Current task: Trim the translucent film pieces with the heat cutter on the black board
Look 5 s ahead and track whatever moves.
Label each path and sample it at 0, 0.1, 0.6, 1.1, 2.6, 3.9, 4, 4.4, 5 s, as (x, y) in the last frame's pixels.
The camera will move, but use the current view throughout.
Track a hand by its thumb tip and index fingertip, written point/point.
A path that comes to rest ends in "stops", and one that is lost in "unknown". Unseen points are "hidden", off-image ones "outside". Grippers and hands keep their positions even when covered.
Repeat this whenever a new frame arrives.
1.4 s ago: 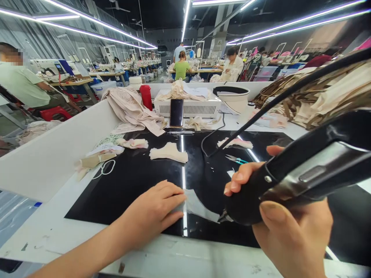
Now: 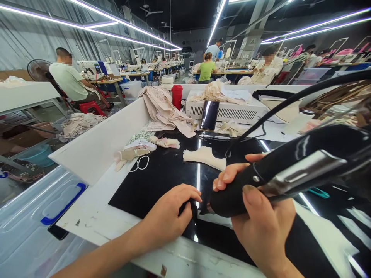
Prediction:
black corded heat cutter: (293, 170) (293, 173) (336, 178) (360, 178) (319, 174) outside outside (335, 162) (357, 179)
translucent Y-shaped film piece: (210, 217) (209, 218) (220, 215) (224, 226) (218, 221) (216, 201) (217, 202) (217, 206) (217, 206)
left hand: (189, 205)/(203, 205) (188, 205)/(202, 206) (189, 214)/(206, 219) (207, 230)/(223, 217) (208, 240)/(225, 204) (194, 182)/(203, 184) (204, 194)/(211, 188) (228, 242)/(227, 201) (225, 241)/(228, 202)
right hand: (242, 183)/(248, 162) (243, 187)/(249, 165) (272, 185)/(275, 161) (292, 184)/(294, 161) (262, 184)/(268, 162) (305, 182)/(305, 159) (296, 177)/(302, 155) (278, 172)/(289, 153) (286, 185)/(295, 162)

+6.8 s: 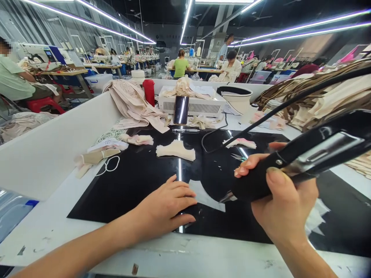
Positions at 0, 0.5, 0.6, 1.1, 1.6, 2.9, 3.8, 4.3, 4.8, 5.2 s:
black corded heat cutter: (310, 154) (298, 154) (291, 155) (284, 150) (296, 161) (298, 168) (327, 161) (310, 159) (329, 159) (319, 162)
translucent Y-shaped film piece: (200, 195) (201, 196) (202, 197) (202, 201) (203, 201) (201, 203) (202, 204) (204, 202) stops
left hand: (194, 221)/(199, 206) (196, 231)/(202, 213) (196, 231)/(203, 213) (193, 205)/(202, 201) (191, 212)/(204, 205) (189, 230)/(208, 214) (195, 234)/(203, 215) (196, 230)/(209, 212) stops
right hand: (262, 163)/(272, 147) (249, 165)/(256, 144) (243, 166)/(250, 146) (240, 159)/(249, 142) (247, 174)/(253, 152) (245, 181)/(249, 158) (272, 171)/(275, 149) (255, 173)/(261, 154) (269, 169)/(277, 150) (263, 168)/(273, 151)

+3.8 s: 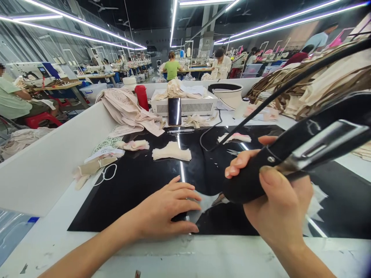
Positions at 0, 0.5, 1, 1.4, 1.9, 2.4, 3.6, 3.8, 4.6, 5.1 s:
black corded heat cutter: (304, 150) (295, 149) (314, 147) (306, 151) (317, 150) (300, 141) (298, 133) stops
translucent Y-shaped film piece: (202, 204) (204, 201) (206, 201) (206, 201) (206, 202) (195, 202) (174, 151) (174, 148) (174, 150) hidden
left hand: (197, 234)/(204, 215) (198, 231)/(210, 211) (197, 229)/(209, 211) (196, 229)/(208, 211) (195, 228)/(209, 211) (186, 196)/(189, 190) (174, 149)/(170, 141) (176, 140)/(174, 135) (171, 149)/(176, 144) (221, 204)/(230, 204)
right hand: (258, 164)/(261, 143) (243, 168)/(249, 148) (257, 163)/(264, 143) (252, 163)/(261, 144) (263, 160)/(272, 142) (257, 162)/(275, 141) (182, 153)/(181, 157) (181, 148)/(182, 151) (195, 195)/(190, 200) (260, 205)/(254, 204)

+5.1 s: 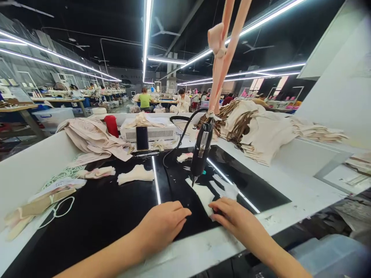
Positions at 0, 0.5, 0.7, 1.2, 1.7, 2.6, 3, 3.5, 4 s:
translucent Y-shaped film piece: hidden (208, 197) (210, 198) (212, 200) (212, 201) (168, 254) (146, 241) (145, 236) (144, 224)
left hand: (183, 218)/(190, 216) (196, 220)/(200, 211) (192, 218)/(197, 211) (191, 219)/(196, 210) (192, 217)/(198, 208) (178, 206)/(180, 211) (159, 214)/(160, 212) (150, 214)/(144, 219) (147, 206)/(149, 205)
right hand: (212, 212)/(210, 212) (209, 206)/(205, 216) (207, 204)/(202, 213) (201, 195)/(200, 205) (197, 153)/(195, 151) (198, 219)/(188, 228) (174, 217)/(166, 220) (164, 233)/(168, 241) (172, 231)/(166, 234)

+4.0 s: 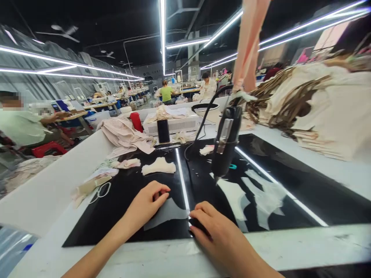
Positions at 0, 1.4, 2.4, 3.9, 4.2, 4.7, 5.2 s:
translucent Y-shaped film piece: (169, 212) (178, 217) stops
thin translucent film strip: hidden (279, 199) (297, 173) (324, 178) (285, 210) (245, 223) (210, 205)
left hand: (174, 196)/(176, 195) (167, 188)/(167, 186) (194, 206)/(201, 207) (266, 196)/(278, 200) (273, 196)/(271, 184) (252, 229)/(242, 226) (196, 207)/(192, 215)
right hand: (201, 224)/(195, 225) (279, 207)/(284, 224) (316, 156)/(307, 167) outside/(354, 170) (308, 184)/(295, 205) (258, 205)/(247, 217) (235, 197)/(242, 214)

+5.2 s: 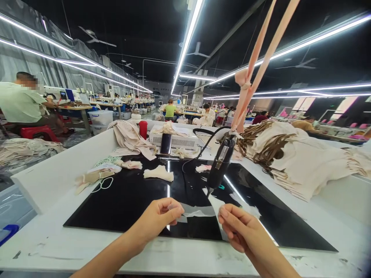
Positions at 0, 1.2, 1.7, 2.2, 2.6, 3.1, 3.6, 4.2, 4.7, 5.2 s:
thin translucent film strip: (198, 211) (178, 227) (178, 220) (177, 221) (176, 217) (177, 213) (180, 222) (183, 222) (187, 221) (176, 225)
left hand: (187, 209)/(180, 218) (168, 211)/(163, 216) (175, 209)/(171, 216) (171, 205)/(164, 215) (168, 208)/(160, 217) (166, 211)/(159, 215) (167, 211)/(162, 219) (178, 216)/(177, 213) (184, 215)/(176, 223) (179, 210)/(176, 218)
right hand: (218, 205)/(221, 223) (197, 210)/(191, 221) (178, 258)/(186, 219) (190, 228)/(192, 239) (195, 225)/(195, 229) (196, 220)/(197, 225) (197, 230)/(196, 235) (180, 224)/(182, 237) unknown

